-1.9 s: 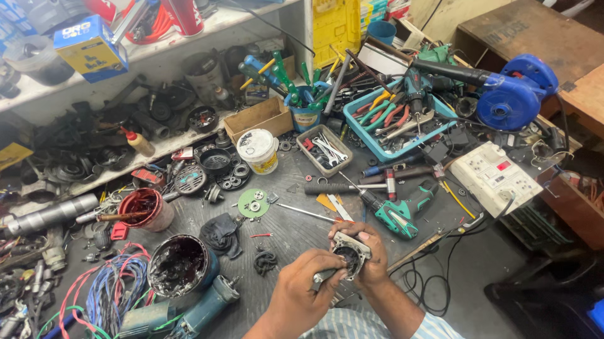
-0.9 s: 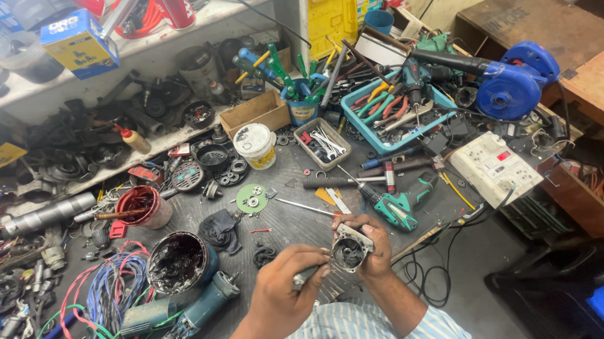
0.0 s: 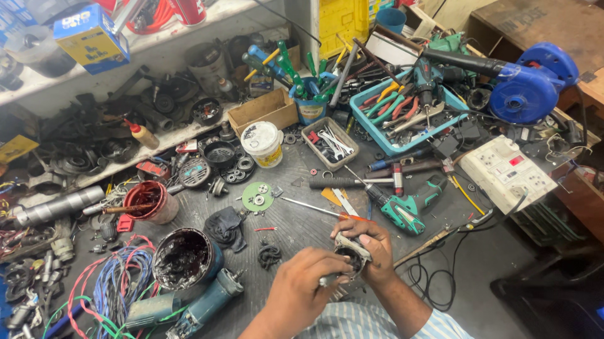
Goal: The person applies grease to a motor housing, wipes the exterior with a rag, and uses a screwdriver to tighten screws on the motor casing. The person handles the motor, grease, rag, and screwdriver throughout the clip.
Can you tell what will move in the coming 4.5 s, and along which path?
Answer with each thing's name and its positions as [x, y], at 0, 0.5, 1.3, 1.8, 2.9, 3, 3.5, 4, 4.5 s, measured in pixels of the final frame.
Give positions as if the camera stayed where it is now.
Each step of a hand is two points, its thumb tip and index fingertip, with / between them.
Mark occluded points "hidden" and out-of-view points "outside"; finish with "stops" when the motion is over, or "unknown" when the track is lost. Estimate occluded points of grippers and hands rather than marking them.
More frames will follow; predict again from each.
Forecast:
metal gear housing: [351, 254] [350, 253] [356, 243] [357, 244] [360, 233] [359, 231] [362, 230] [358, 233] [355, 231]
small green-handled screwdriver: [331, 278] [329, 275] [300, 255] [294, 262] [298, 252] [297, 248] [315, 267] [334, 288] [318, 258]
left hand: [340, 284]/[343, 270] [345, 275]/[340, 265] [347, 276]/[351, 274] [350, 280]/[353, 276] [335, 274]/[338, 268] [334, 274]/[340, 267] [330, 264]/[342, 252] [349, 278]/[353, 271] [335, 255]/[334, 244]
right hand: [364, 239]/[346, 237] [363, 236]/[345, 234] [376, 227]/[356, 223] [378, 231]/[358, 230] [376, 220]/[362, 215] [376, 221]/[365, 216] [378, 215]/[362, 209] [377, 224]/[364, 207] [373, 218]/[353, 205]

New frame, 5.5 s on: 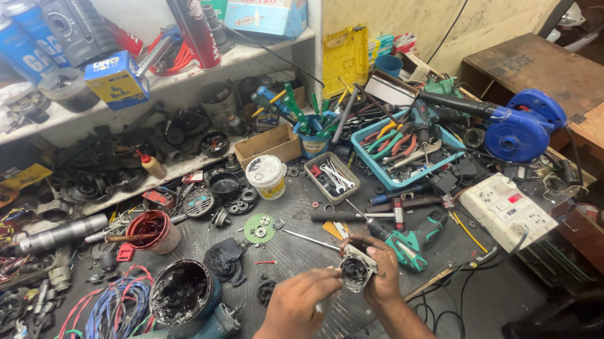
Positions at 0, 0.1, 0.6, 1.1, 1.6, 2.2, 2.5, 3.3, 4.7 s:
metal gear housing: [356, 268] [357, 270] [363, 267] [355, 274] [345, 280] [350, 278] [337, 280] [336, 279] [327, 288]
small green-handled screwdriver: [319, 304] [312, 304] [301, 322] [324, 321] [308, 291] [313, 322] [323, 319] hidden [289, 324]
left hand: [331, 295]/[335, 285] [331, 294]/[332, 285] [303, 314]/[324, 307] [339, 314]/[336, 305] [324, 293]/[322, 283] [313, 315]/[328, 306] [327, 317]/[334, 310] [311, 335]/[314, 317] [307, 319]/[302, 309]
right hand: [370, 250]/[351, 240] [373, 250]/[354, 239] [379, 250]/[360, 237] [371, 258]/[353, 246] [359, 264]/[342, 252] [364, 260]/[351, 247] [348, 265]/[345, 249] [342, 256]/[332, 246] [332, 262]/[323, 253]

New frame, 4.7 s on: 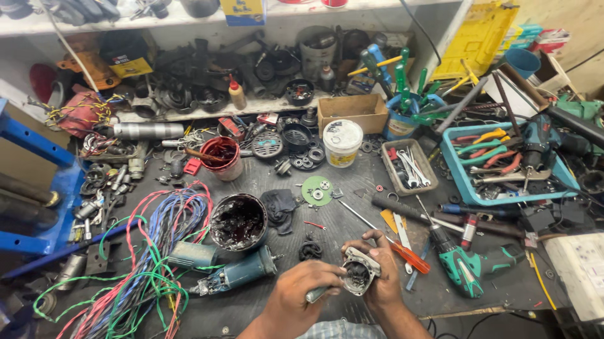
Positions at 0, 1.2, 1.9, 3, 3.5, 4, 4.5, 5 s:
metal gear housing: [360, 271] [357, 263] [350, 261] [347, 255] [341, 252] [340, 248] [345, 251] [345, 254]
small green-handled screwdriver: [321, 291] [325, 278] [323, 278] [323, 292] [323, 286] [323, 280] [333, 287] [330, 287]
left hand: [339, 293]/[338, 283] [339, 272]/[338, 268] [337, 270]/[333, 266] [335, 291]/[331, 278] [351, 280]/[346, 270] [333, 282]/[329, 275] [343, 287]/[339, 276] [339, 286]/[334, 276]
right hand: [374, 249]/[367, 237] [372, 247]/[366, 230] [361, 248]/[353, 232] [356, 235]/[344, 223] [350, 238]/[344, 224] [350, 234]/[346, 220] stops

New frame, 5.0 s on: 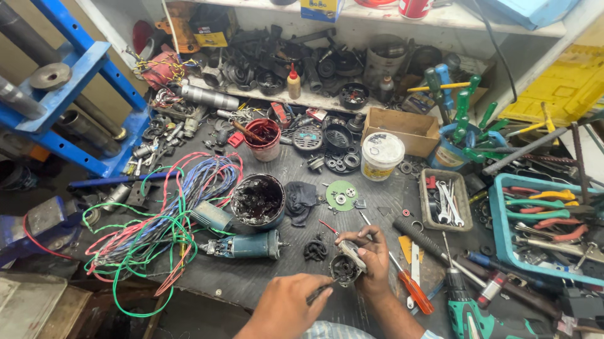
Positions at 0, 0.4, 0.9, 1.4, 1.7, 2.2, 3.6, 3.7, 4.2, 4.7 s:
metal gear housing: [347, 265] [339, 266] [345, 256] [348, 260] [343, 263] [350, 251] [360, 257] [359, 257] [356, 257] [352, 256]
small green-handled screwdriver: [321, 290] [324, 267] [312, 281] [304, 284] [305, 267] [309, 268] hidden hidden [293, 260] [293, 260]
dark grey rag: [300, 201] [300, 201] [300, 201] [300, 201] [300, 201] [300, 201] [300, 201] [296, 199] [372, 258] [371, 275]
left hand: [330, 292]/[328, 281] [310, 286]/[319, 272] [322, 285]/[324, 273] [309, 290]/[315, 275] [318, 272]/[319, 263] [321, 263]/[324, 250] [319, 196]/[316, 175] [319, 199]/[319, 189] [357, 307]/[350, 239] outside/[369, 240]
right hand: [360, 252]/[361, 234] [349, 250]/[345, 236] [357, 246]/[359, 234] [362, 243]/[363, 229] [354, 247]/[357, 234] [366, 234]/[366, 225] [347, 267]/[383, 235] [347, 268]/[379, 235] [377, 254]/[381, 229] [395, 256]/[376, 249]

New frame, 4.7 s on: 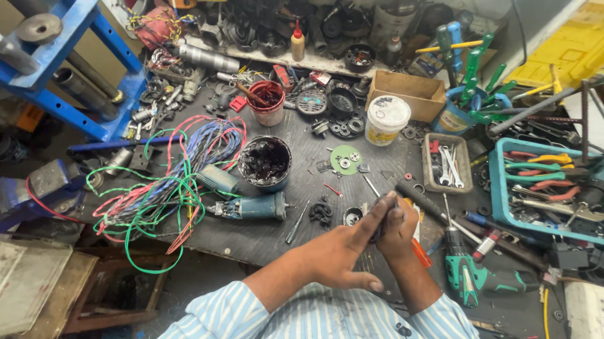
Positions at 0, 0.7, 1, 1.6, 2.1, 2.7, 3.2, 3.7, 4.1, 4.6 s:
metal gear housing: [355, 217] [355, 217] [355, 217] [355, 217] [355, 217] [355, 217] [355, 217] [355, 217] [358, 224] [403, 232]
dark grey rag: [382, 226] [340, 233] [327, 223] [319, 200] [316, 212] [360, 296] [325, 223] [293, 158] [273, 142] [273, 142]
blue tub of dark grease: [265, 162] [265, 162] [265, 162] [275, 164] [227, 112] [177, 96] stops
blue angle grinder motor body: [251, 207] [251, 207] [251, 207] [251, 207] [251, 207] [251, 207] [251, 207] [251, 207] [253, 208] [276, 243]
left hand: [377, 289]/[376, 198] [328, 268]/[323, 191] [362, 308]/[355, 219] [291, 193]/[240, 132] [247, 133]/[175, 80] [206, 109]/[128, 54] [335, 266]/[341, 200] [276, 173]/[289, 153] [269, 235]/[275, 190] [295, 264]/[306, 231]
right hand: [399, 215]/[379, 211] [376, 214]/[360, 193] [356, 207]/[360, 183] [364, 167]/[321, 167] [363, 182]/[325, 172] [393, 278]/[382, 262] [339, 215]/[338, 199] [352, 224]/[374, 187] [362, 246]/[369, 207] [406, 243]/[399, 216]

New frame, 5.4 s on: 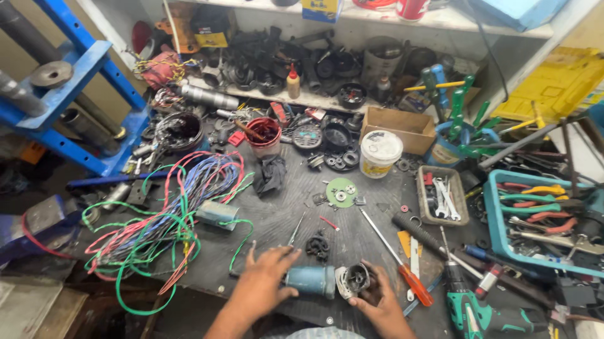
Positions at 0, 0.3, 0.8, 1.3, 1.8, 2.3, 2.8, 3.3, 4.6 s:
metal gear housing: [353, 281] [356, 284] [360, 282] [352, 294] [349, 294] [345, 281] [337, 281] [333, 278] [333, 278]
blue angle grinder motor body: [298, 279] [302, 277] [307, 277] [307, 281] [307, 278] [304, 270] [297, 268] [289, 264] [299, 262]
left hand: [293, 294]/[297, 248] [230, 260]/[225, 240] [308, 299]/[315, 265] [314, 306]/[324, 267] [320, 306]/[328, 267] [318, 296]/[327, 257] [327, 303]/[330, 260] [325, 298]/[327, 258] [337, 300]/[337, 260]
right hand: [349, 300]/[361, 259] [354, 300]/[367, 272] [354, 295]/[365, 261] [343, 311]/[350, 274] [334, 308]/[346, 272] [333, 297]/[345, 265] [328, 296]/[338, 263] [334, 302]/[338, 268] [332, 235]/[338, 229]

